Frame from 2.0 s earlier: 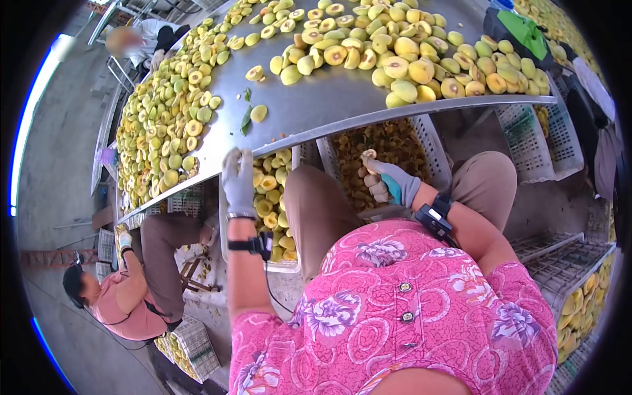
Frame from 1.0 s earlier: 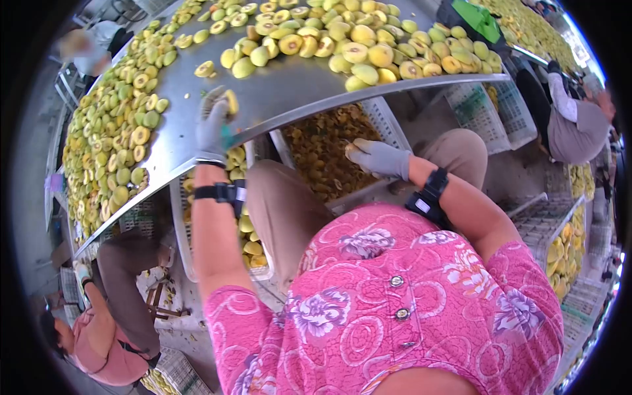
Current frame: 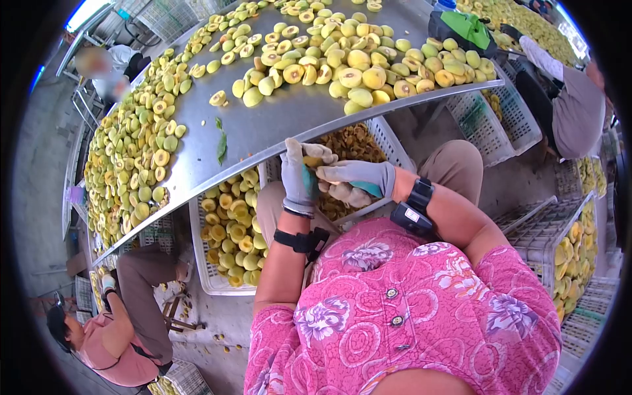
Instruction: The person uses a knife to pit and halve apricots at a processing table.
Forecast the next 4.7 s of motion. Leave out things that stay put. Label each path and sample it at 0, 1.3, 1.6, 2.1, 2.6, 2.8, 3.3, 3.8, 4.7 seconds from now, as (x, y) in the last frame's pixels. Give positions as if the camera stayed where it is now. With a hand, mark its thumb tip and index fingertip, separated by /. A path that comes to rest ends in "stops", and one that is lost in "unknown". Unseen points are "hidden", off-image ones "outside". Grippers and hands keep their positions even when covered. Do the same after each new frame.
small pitting knife: (324, 175) (332, 161) (326, 142) (326, 138) (330, 141) (329, 146) (333, 160) (330, 171) (327, 178)
yellow-green apricot half: (267, 86) (268, 89) (280, 108) (311, 135) (318, 136) (317, 142) (322, 155) (325, 158) (320, 161)
left hand: (283, 136)/(311, 147) (272, 87)/(268, 79) (258, 97)/(270, 90) (287, 120)/(303, 114) (293, 125)/(309, 118) (293, 126)/(315, 123) (309, 127)/(331, 145) (298, 127)/(326, 146) (298, 136)/(325, 153)
right hand: (320, 169)/(329, 186) (330, 162)/(336, 176) (328, 149)/(328, 160) (327, 143)/(330, 143) (331, 148)/(338, 145) (330, 152)/(339, 148) (332, 171)/(337, 164) (328, 172)/(333, 186) (333, 171)/(336, 193)

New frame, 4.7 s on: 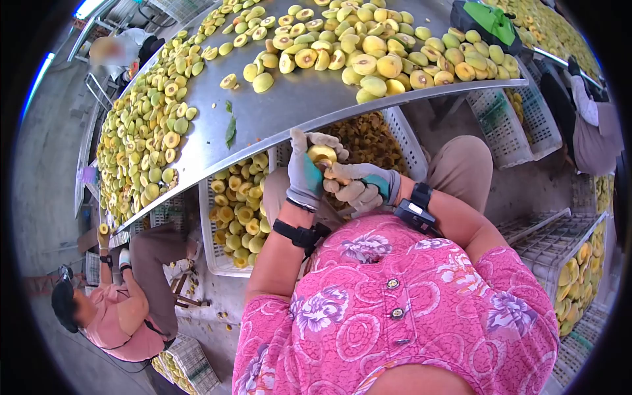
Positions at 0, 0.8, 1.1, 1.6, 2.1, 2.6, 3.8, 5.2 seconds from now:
small pitting knife: (329, 172) (329, 148) (335, 146) (327, 125) (328, 135) (322, 154) (341, 166) (343, 128)
yellow-green apricot half: (263, 83) (261, 78) (278, 84) (305, 116) (319, 127) (315, 143) hidden hidden
left hand: (300, 128)/(329, 146) (278, 81)/(260, 72) (283, 85)/(270, 80) (278, 101)/(300, 99) (290, 115)/(313, 112) (287, 117)/(316, 123) (235, 122)/(233, 119) (290, 98)/(312, 98)
right hand: (335, 165)/(337, 188) (336, 144)/(333, 165) (333, 145)/(332, 161) (328, 129)/(328, 132) (325, 140)/(327, 136) (322, 155)/(325, 166) (341, 157)/(339, 177) (343, 135)/(343, 144)

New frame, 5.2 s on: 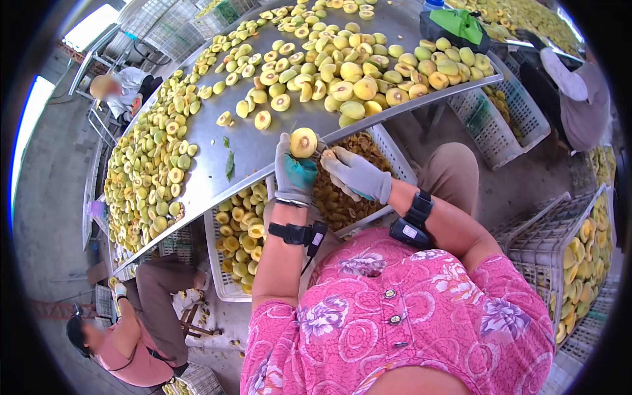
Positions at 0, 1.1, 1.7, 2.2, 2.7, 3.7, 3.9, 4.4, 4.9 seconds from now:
small pitting knife: (327, 153) (331, 169) (330, 187) (329, 195) (326, 197) (330, 178) (337, 185) stops
yellow apricot half: (303, 142) (322, 158) (330, 174) (332, 185) (325, 185) hidden hidden hidden hidden
yellow apricot half with reddish centre: (263, 119) (263, 119) (263, 119) (263, 119) (263, 119) (263, 119) (263, 119) (279, 120) (260, 168)
left hand: (280, 131)/(300, 129) (295, 139)/(319, 140) (316, 143)/(337, 164) (327, 156)/(340, 176) (319, 158)/(334, 180) (221, 197)/(213, 194) (249, 134)/(237, 127) (279, 120)/(269, 115) (257, 154)/(262, 144)
right hand: (327, 159)/(329, 167) (329, 173)/(329, 183) (328, 186)/(331, 203) (328, 194)/(332, 211) (326, 194)/(328, 213) (333, 177)/(334, 193) (332, 191)/(335, 199) (354, 189)/(360, 186) (341, 201)/(347, 198)

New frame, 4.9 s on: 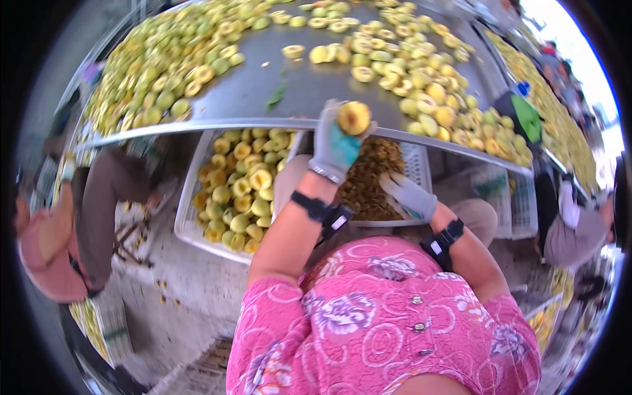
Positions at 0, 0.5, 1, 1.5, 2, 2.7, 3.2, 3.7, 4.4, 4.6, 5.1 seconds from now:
small pitting knife: (385, 179) (397, 154) (395, 174) (397, 184) (382, 199) (374, 203) (382, 201) (406, 187) (390, 190) (396, 192) (370, 167)
yellow apricot half with reddish centre: (354, 118) (391, 141) (402, 161) (386, 150) hidden hidden hidden hidden hidden hidden hidden
left hand: (353, 102)/(361, 97) (374, 126)/(387, 121) (381, 123)/(399, 147) (352, 119)/(375, 137) (221, 187)/(212, 187) (223, 193)/(217, 191) (209, 199)/(207, 201) (235, 217)/(235, 214) (223, 196)/(210, 194) (232, 190)/(206, 185) (240, 171)/(239, 167)
right hand: (388, 197)/(388, 197) (395, 159)/(390, 162) (392, 174)/(386, 186) (400, 178)/(393, 198) (387, 189)/(379, 206) (377, 193)/(371, 211) (385, 192)/(379, 209) (406, 185)/(401, 199) (393, 187)/(390, 202) (398, 190)/(395, 203) (374, 178)/(375, 182)

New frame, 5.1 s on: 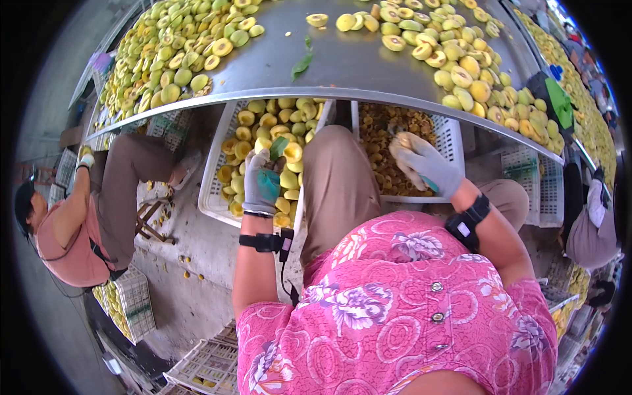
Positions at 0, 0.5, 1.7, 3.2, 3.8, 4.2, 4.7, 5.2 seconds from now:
small pitting knife: (401, 139) (410, 133) (419, 137) (512, 116) (488, 81) (457, 114) (444, 119) (434, 122)
pale green apricot half: (263, 147) (380, 137) (400, 151) hidden hidden hidden hidden hidden
green leaf: (278, 147) (396, 130) (409, 132) hidden hidden hidden hidden hidden
large yellow apricot half: hidden hidden hidden hidden (412, 77) (417, 77) (432, 107) (430, 111)
heap of apricot halves: (470, 85) (470, 85) (470, 85) (482, 93) (455, 68) (449, 67) stops
left hand: (262, 148)/(260, 144) (379, 134)/(383, 128) (392, 137)/(394, 131) (434, 97)/(431, 68) (423, 80)/(415, 64) (402, 54)/(418, 55) (422, 84)/(432, 85) (416, 85)/(430, 88)
right hand: (405, 152)/(407, 155) (394, 149)/(400, 130) (411, 153)/(407, 135) (508, 123)/(515, 118) (477, 83)/(481, 81) (461, 119)/(452, 120) (443, 126)/(443, 124) (435, 130)/(435, 126)

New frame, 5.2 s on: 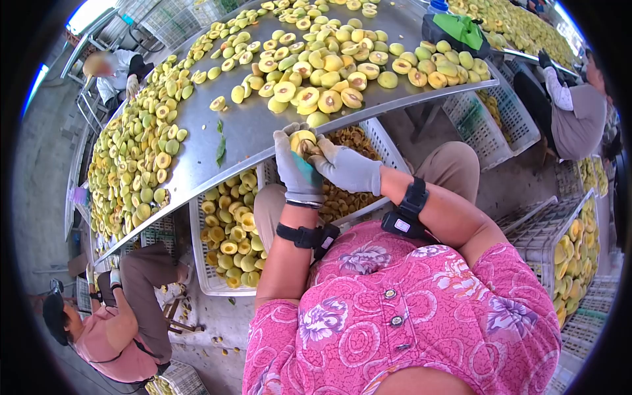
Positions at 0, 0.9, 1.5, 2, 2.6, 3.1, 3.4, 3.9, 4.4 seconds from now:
small pitting knife: (312, 148) (315, 154) (324, 142) (318, 155) (326, 173) (309, 166) hidden hidden hidden
large yellow apricot half: (302, 142) (304, 144) (305, 140) (307, 148) (318, 167) (302, 158) (288, 182) (326, 169) (339, 178)
left hand: (277, 132)/(293, 124) (272, 129)/(301, 125) (285, 135)/(295, 122) (276, 137)/(303, 131) (306, 136)/(322, 146) (270, 142)/(299, 141) (289, 142)/(311, 147) (320, 135)/(332, 158) (331, 148)/(343, 170)
right hand: (312, 155)/(319, 149) (312, 160)/(314, 157) (317, 150)/(316, 153) (317, 166)/(326, 155) (326, 180)/(329, 169) (306, 169)/(307, 175) (308, 189)/(316, 200) (322, 181)/(325, 196) (322, 186)/(331, 202)

